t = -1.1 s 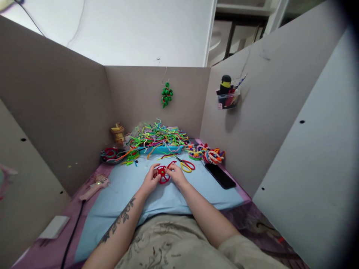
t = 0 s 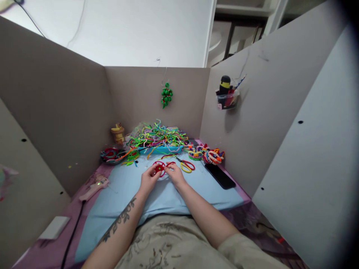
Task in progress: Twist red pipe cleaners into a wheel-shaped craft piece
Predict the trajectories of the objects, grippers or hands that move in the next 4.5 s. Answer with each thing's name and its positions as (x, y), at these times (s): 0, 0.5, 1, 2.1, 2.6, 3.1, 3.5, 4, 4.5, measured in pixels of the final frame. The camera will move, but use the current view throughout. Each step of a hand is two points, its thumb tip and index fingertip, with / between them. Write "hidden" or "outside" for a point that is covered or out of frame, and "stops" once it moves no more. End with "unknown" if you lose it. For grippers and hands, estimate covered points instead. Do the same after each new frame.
left hand: (161, 172)/(160, 165) (159, 170)/(156, 163) (162, 173)/(160, 167) (161, 172)/(158, 165) (160, 170)/(157, 164) (155, 169)/(151, 163) (162, 172)/(159, 165) (162, 173)/(161, 166) (162, 174)/(161, 167)
right hand: (165, 168)/(166, 170) (173, 168)/(171, 167) (170, 166)/(170, 167) (163, 174)/(160, 175) (164, 174)/(161, 174) (160, 179)/(158, 179) (165, 170)/(165, 171) stops

